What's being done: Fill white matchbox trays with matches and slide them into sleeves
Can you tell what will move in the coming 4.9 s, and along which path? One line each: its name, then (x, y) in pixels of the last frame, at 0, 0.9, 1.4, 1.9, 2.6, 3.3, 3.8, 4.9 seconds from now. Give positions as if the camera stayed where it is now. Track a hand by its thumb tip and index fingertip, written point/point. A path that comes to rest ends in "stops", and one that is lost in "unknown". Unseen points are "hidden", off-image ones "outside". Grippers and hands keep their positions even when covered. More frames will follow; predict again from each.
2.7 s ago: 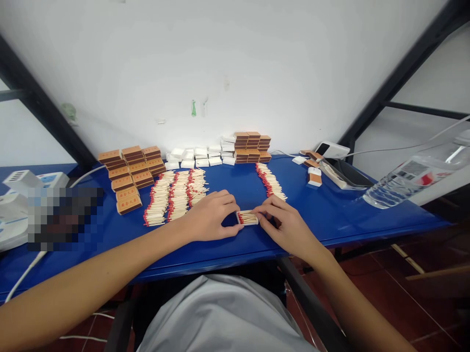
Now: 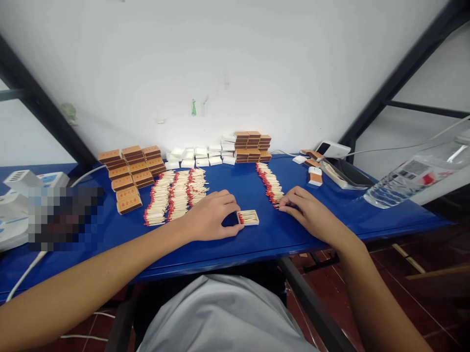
red-tipped match: (281, 207) (277, 207) (247, 213) hidden hidden hidden hidden hidden
right hand: (281, 205)/(280, 210) (275, 205)/(275, 208) (252, 212)/(252, 216) (285, 202)/(285, 204) (284, 202)/(286, 206) (281, 203)/(280, 205) (277, 204)/(277, 209) (287, 201)/(288, 206)

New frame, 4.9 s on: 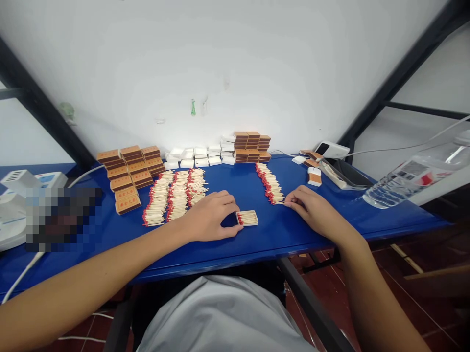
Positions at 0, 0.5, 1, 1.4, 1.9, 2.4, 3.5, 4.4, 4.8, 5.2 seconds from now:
red-tipped match: (281, 203) (280, 204) (277, 206) (250, 213) hidden hidden hidden hidden hidden hidden
red-tipped match: hidden hidden hidden hidden hidden (278, 203) (248, 213) hidden hidden hidden
red-tipped match: hidden hidden hidden hidden hidden hidden hidden (263, 207) (247, 214) hidden
right hand: (286, 201)/(287, 207) (286, 202)/(285, 208) (283, 203)/(283, 208) (260, 211)/(259, 216) (276, 202)/(276, 206) (279, 201)/(281, 204) (257, 208)/(256, 213) (274, 204)/(275, 209) (256, 210)/(255, 215) (284, 202)/(283, 203)

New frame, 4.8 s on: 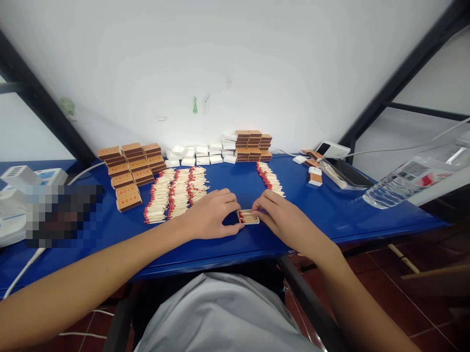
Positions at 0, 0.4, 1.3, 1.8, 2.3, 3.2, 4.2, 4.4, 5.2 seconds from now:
red-tipped match: hidden (279, 201) (279, 201) (280, 201) (249, 211) hidden hidden hidden hidden
right hand: (257, 209)/(256, 213) (285, 201)/(284, 202) (282, 200)/(275, 199) (282, 198)/(283, 204) (256, 208)/(256, 214) (251, 213)/(246, 217) (253, 221)/(237, 226) (256, 221)/(239, 222) (292, 157)/(289, 160)

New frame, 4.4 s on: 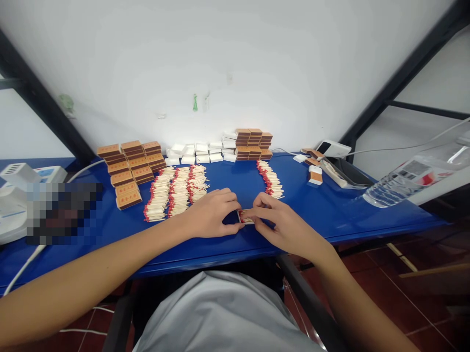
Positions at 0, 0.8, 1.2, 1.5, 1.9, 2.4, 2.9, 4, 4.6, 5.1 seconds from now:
white matchbox tray with matches: (248, 217) (245, 214) (242, 199) (226, 179) (213, 166) (212, 167) (214, 164) (217, 165) hidden hidden
orange matchbox sleeve: hidden hidden (265, 151) (264, 152) (258, 142) (231, 162) (233, 158) (229, 159) (220, 170) (218, 164)
left hand: (244, 224)/(240, 216) (241, 223)/(238, 214) (238, 208)/(234, 201) (223, 187)/(218, 180) (211, 174)/(205, 172) (211, 175)/(205, 173) (212, 173)/(208, 173) (215, 173)/(212, 167) (221, 181)/(214, 172) (208, 175)/(210, 165)
right hand: (256, 219)/(238, 221) (293, 156)/(290, 158) (266, 151)/(273, 155) (261, 152)/(270, 156) (260, 137)/(267, 149) (232, 155)/(241, 169) (235, 150)/(244, 167) (234, 151)/(230, 155) (225, 164)/(209, 164) (228, 161)/(214, 162)

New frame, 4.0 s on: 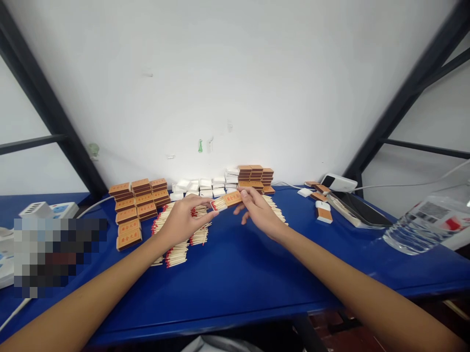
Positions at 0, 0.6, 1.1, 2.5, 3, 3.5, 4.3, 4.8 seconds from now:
orange matchbox sleeve: (232, 198) (222, 213) (220, 206) hidden (144, 181) (140, 182) stops
white matchbox tray: hidden hidden hidden hidden hidden hidden (213, 200) (231, 227)
left hand: (218, 212)/(216, 205) (224, 222)/(217, 210) (211, 213)/(214, 203) unknown
right hand: (237, 191)/(234, 192) (227, 205)/(213, 201) (230, 201)/(218, 199) (235, 200)/(232, 208) (235, 201)/(234, 210) (234, 200)/(234, 211) (240, 194)/(241, 201) (242, 198)/(243, 204)

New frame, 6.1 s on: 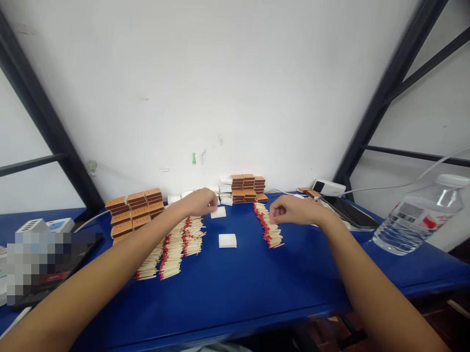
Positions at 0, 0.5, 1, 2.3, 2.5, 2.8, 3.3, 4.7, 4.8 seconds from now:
white matchbox tray: (228, 241) (228, 241) (228, 240) (226, 242) (224, 236) (223, 238) (231, 248) (236, 251) (235, 252)
white matchbox tray: (218, 212) (221, 221) stops
red-tipped match: hidden hidden (277, 247) (227, 230) (225, 241) (222, 240) hidden hidden hidden
left hand: (212, 209)/(211, 213) (228, 243)/(222, 231) (222, 247)/(221, 236) (219, 249)/(226, 227) (217, 243)/(224, 217) (217, 242)/(225, 217) (222, 255)/(230, 228) (228, 257)/(235, 231) (229, 259)/(236, 232)
right hand: (268, 223)/(275, 226) (281, 248)/(284, 251) (276, 244)/(280, 250) (228, 231)/(230, 233) (227, 237)/(230, 240) (224, 238)/(227, 242) (273, 239)/(271, 244) (272, 242)/(271, 248) (274, 244)/(272, 248)

